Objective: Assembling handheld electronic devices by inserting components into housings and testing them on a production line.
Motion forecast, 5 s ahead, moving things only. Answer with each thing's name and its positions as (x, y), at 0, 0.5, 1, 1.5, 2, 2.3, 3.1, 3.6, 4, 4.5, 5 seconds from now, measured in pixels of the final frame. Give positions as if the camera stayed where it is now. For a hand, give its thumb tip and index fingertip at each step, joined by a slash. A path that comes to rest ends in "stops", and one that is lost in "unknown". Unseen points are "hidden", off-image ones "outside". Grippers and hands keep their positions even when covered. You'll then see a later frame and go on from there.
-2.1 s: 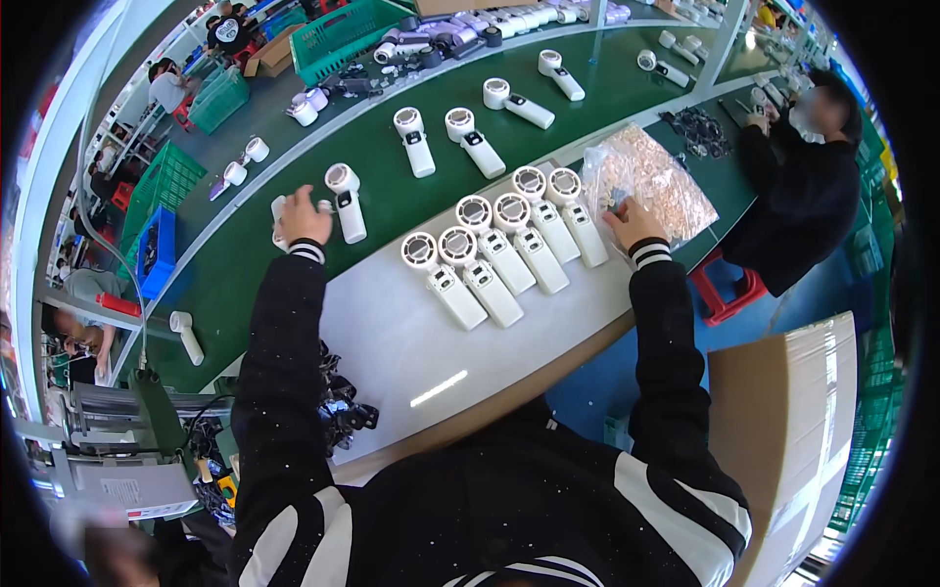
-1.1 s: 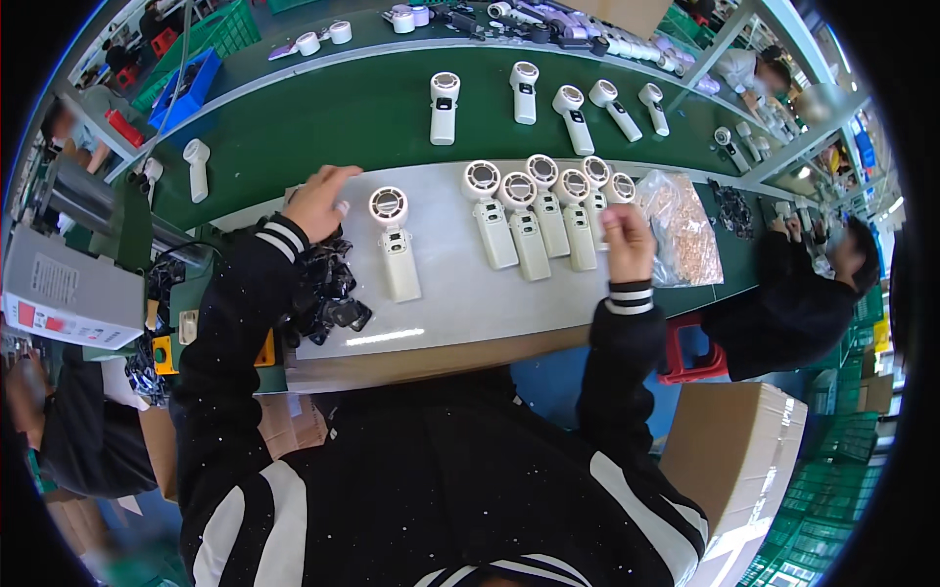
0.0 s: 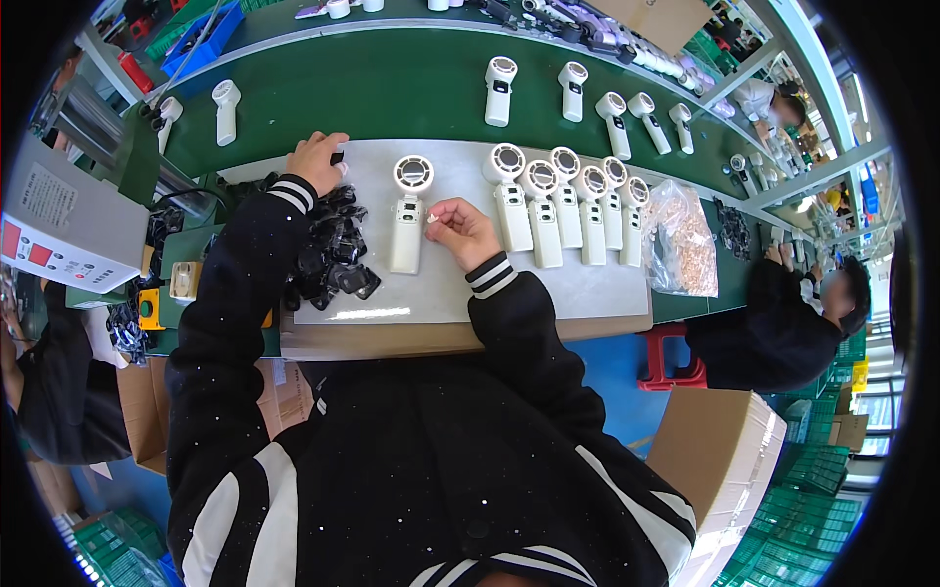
white handheld fan: (408, 214) (408, 214) (408, 214) (408, 214) (407, 218) (435, 194) (572, 146) (679, 138) (517, 85) (574, 103) (574, 103)
black display cover: (336, 157) (336, 138) (372, 179) (403, 199) (409, 200) (433, 187) hidden hidden (460, 82) hidden hidden
black display cover: hidden hidden (334, 130) (334, 130) (334, 130) (334, 130) (334, 130) (334, 130) (340, 124) (348, 116) (433, 113)
left hand: (338, 165)/(345, 146) (327, 142)/(343, 124) (357, 174)/(374, 156) (391, 189)/(408, 176) (386, 211)/(392, 198) (412, 206)/(425, 179) (487, 158)/(502, 128) (547, 110)/(556, 88) (456, 84)/(451, 76) (378, 132)/(382, 123) (456, 122)/(469, 103)
right hand: (434, 221)/(431, 216) (435, 216)/(431, 214) (408, 216)/(411, 209) (418, 208)/(428, 200) (424, 211)/(430, 202) (435, 206)/(435, 184) (511, 149)/(515, 135) (564, 115)/(577, 102) (667, 220)/(668, 207) (639, 239)/(638, 240) (655, 244)/(655, 244)

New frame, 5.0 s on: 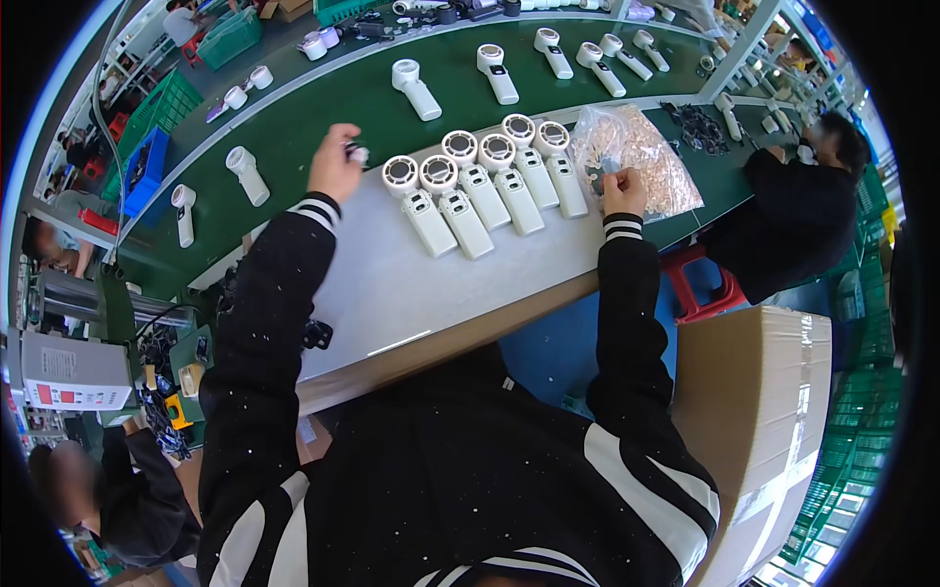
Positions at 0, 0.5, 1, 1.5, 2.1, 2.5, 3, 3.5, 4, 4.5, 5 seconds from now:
white handheld fan: (419, 207) (397, 216) (380, 257) (380, 257) (380, 257) (366, 256) stops
black display cover: (354, 151) (422, 223) (357, 241) (369, 262) (402, 275) (404, 287) (374, 278) (343, 271) (333, 251) (356, 248) (362, 251)
small pale button: hidden hidden (408, 243) (401, 243) hidden hidden hidden (381, 240) hidden hidden hidden
left hand: (353, 158)/(355, 136) (410, 235)/(422, 215) (333, 251)/(328, 229) (347, 276)/(351, 253) (384, 294)/(382, 278) (388, 306)/(385, 289) (372, 299)/(366, 278) (345, 291)/(337, 274) (335, 269)/(331, 251) (345, 268)/(344, 250) (356, 266)/(357, 255)
right hand: (610, 178)/(611, 178) (591, 171)/(587, 165) (419, 249)/(410, 242) (412, 251)/(405, 244) (435, 244)/(428, 224) (436, 219)/(439, 200) (442, 209)/(447, 203) (394, 244)/(392, 243) (378, 257)/(376, 255) (381, 247)/(383, 241) (383, 255)/(386, 247)

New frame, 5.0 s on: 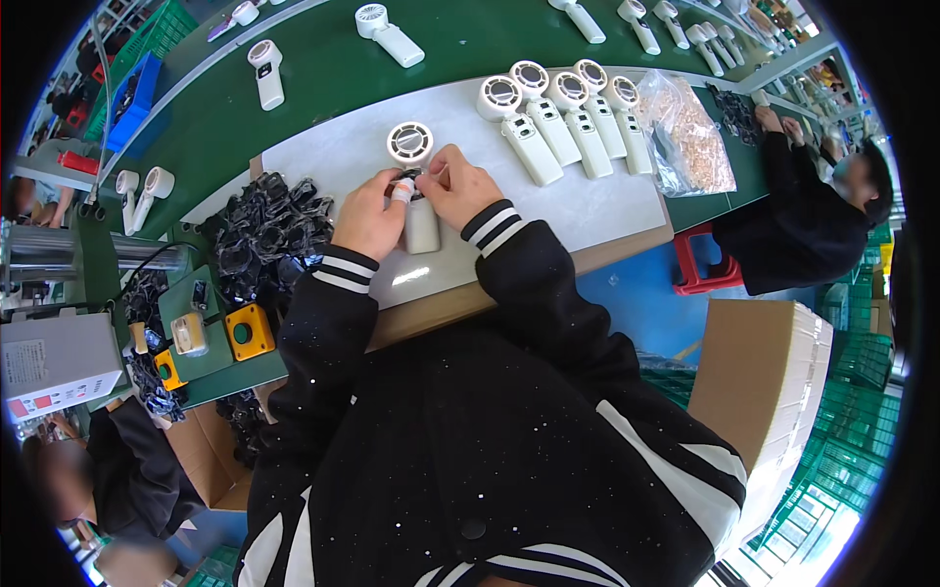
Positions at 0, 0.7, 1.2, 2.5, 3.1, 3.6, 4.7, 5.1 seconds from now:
white handheld fan: (416, 191) (414, 157) (390, 87) (492, 11) stops
black display cover: (410, 179) (426, 167) (416, 108) (530, 1) stops
black display cover: hidden hidden hidden hidden (296, 189) (324, 189) (447, 187) (445, 188)
small pale button: hidden hidden hidden hidden hidden (517, 160) (470, 174) hidden
left hand: (400, 195)/(399, 183) (414, 201)/(415, 162) (393, 108)/(400, 81) (409, 167)/(410, 137) (303, 193)/(299, 178) (332, 196)/(334, 184) (437, 199)/(440, 169) (435, 199)/(436, 167)
right hand: (431, 186)/(435, 178) (442, 181)/(437, 148) (451, 120)/(464, 83) (649, 147)/(655, 151) (675, 140)/(675, 137) (522, 171)/(519, 160) (483, 181)/(477, 174) (479, 174)/(470, 168)

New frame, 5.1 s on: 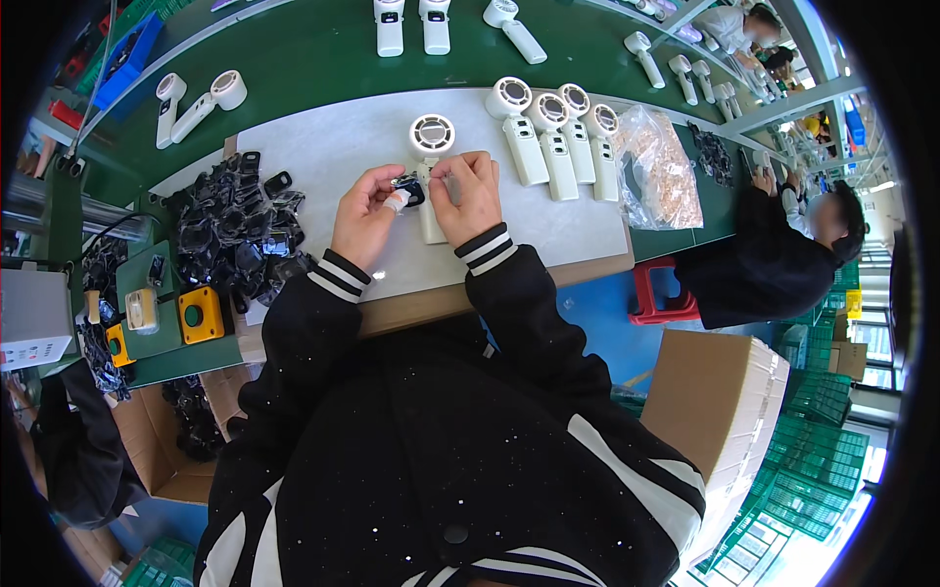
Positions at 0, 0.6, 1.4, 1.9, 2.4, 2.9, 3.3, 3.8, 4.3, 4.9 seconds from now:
white handheld fan: (432, 179) (434, 179) (445, 151) (431, 146) (400, 37) (434, 21) stops
white handheld fan: (206, 106) (206, 106) (206, 106) (206, 106) (206, 106) (300, 62) (311, 65) (365, 153) (379, 169) (379, 169)
black display cover: (408, 191) (434, 171) (484, 155) (433, 70) (404, 29) (434, 17) stops
black display cover: hidden hidden hidden hidden hidden hidden hidden hidden (279, 181) (304, 162)
left hand: (397, 202)/(403, 170) (418, 185)/(418, 154) (417, 183)/(418, 148) (386, 187)/(379, 136) (369, 39)/(371, 46) (306, 67)/(299, 36) (287, 92)/(295, 61) (384, 185)/(354, 147) (277, 187)/(274, 176) (302, 179)/(308, 161)
right hand: (445, 182)/(436, 175) (444, 180)/(446, 178) (441, 175)/(441, 150) (411, 158)/(397, 141) (541, 155)/(541, 130) (620, 164)/(613, 157) (603, 156)/(603, 155) (660, 163)/(659, 156) (446, 185)/(434, 176) (402, 175)/(394, 175)

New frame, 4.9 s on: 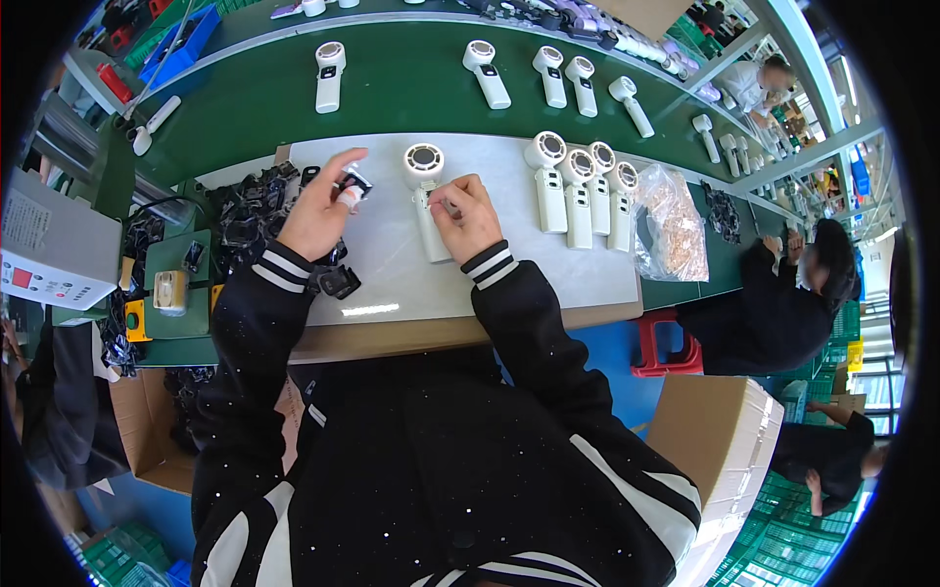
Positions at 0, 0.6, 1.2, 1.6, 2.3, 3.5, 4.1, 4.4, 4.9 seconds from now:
white handheld fan: (427, 203) (427, 203) (427, 203) (426, 196) (427, 189) (393, 88) (529, 92) stops
white handheld fan: (549, 182) (549, 182) (549, 182) (549, 182) (549, 182) (549, 182) (549, 185) (509, 198) (496, 202)
black display cover: (354, 182) (418, 185) (443, 184) (441, 181) (435, 177) (399, 80) (530, 86) stops
left hand: (350, 198)/(359, 182) (394, 196)/(395, 184) (409, 207)/(411, 195) (405, 205)/(399, 192) (406, 211)/(406, 185) (369, 86)/(359, 88) (542, 187)/(557, 152) (498, 191)/(514, 157) (316, 179)/(314, 163)
right hand: (441, 209)/(435, 208) (436, 194)/(437, 190) (433, 189)/(436, 187) (435, 186)/(439, 187) (435, 196)/(431, 182) (636, 191)/(638, 178) (628, 224)/(629, 225) (645, 224)/(646, 223) (593, 209)/(596, 196)

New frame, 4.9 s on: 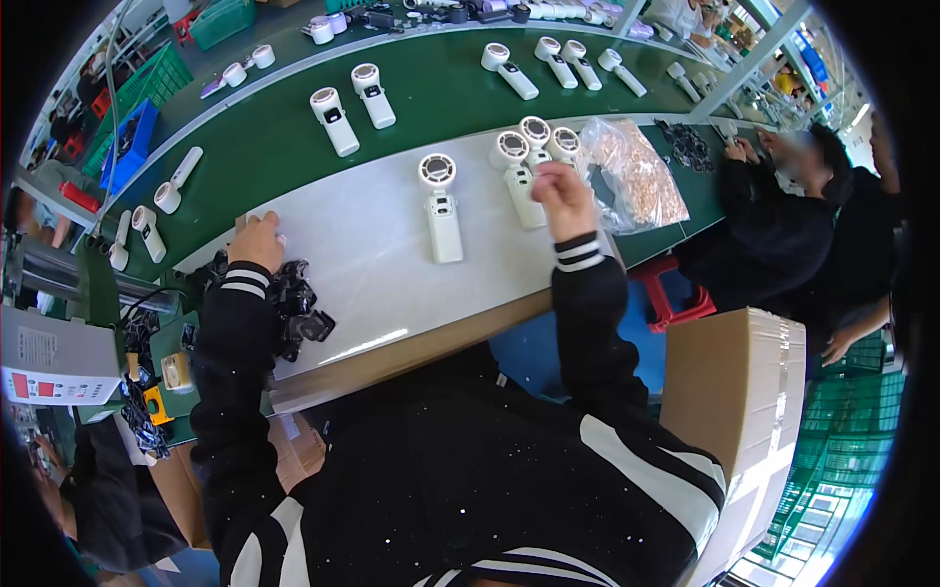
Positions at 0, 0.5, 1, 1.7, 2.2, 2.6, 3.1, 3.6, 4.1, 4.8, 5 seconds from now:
white handheld fan: (442, 208) (442, 208) (442, 208) (442, 208) (434, 215) (432, 215) (402, 199) (367, 235) (392, 221) (424, 201) (429, 200)
black display cover: hidden hidden (352, 193) (428, 201) (434, 211) (430, 209) (406, 210) (382, 262) (397, 227) (423, 206) (427, 206)
left hand: (279, 237)/(274, 223) (261, 236)/(265, 226) (343, 203)/(363, 174) (414, 211)/(416, 203) (418, 219)/(414, 207) (418, 224)/(417, 212) (397, 241)/(391, 200) (372, 259)/(365, 228) (379, 243)/(374, 216) (432, 253)/(413, 212) (435, 252)/(416, 213)
right hand: (540, 187)/(538, 174) (447, 215)/(444, 213) (446, 213)/(451, 195) (443, 197)/(443, 203) (447, 203)/(452, 205) (445, 213)/(443, 201) (420, 223)/(413, 193) (385, 241)/(377, 217) (398, 246)/(395, 208) (427, 223)/(428, 190) (432, 221)/(432, 188)

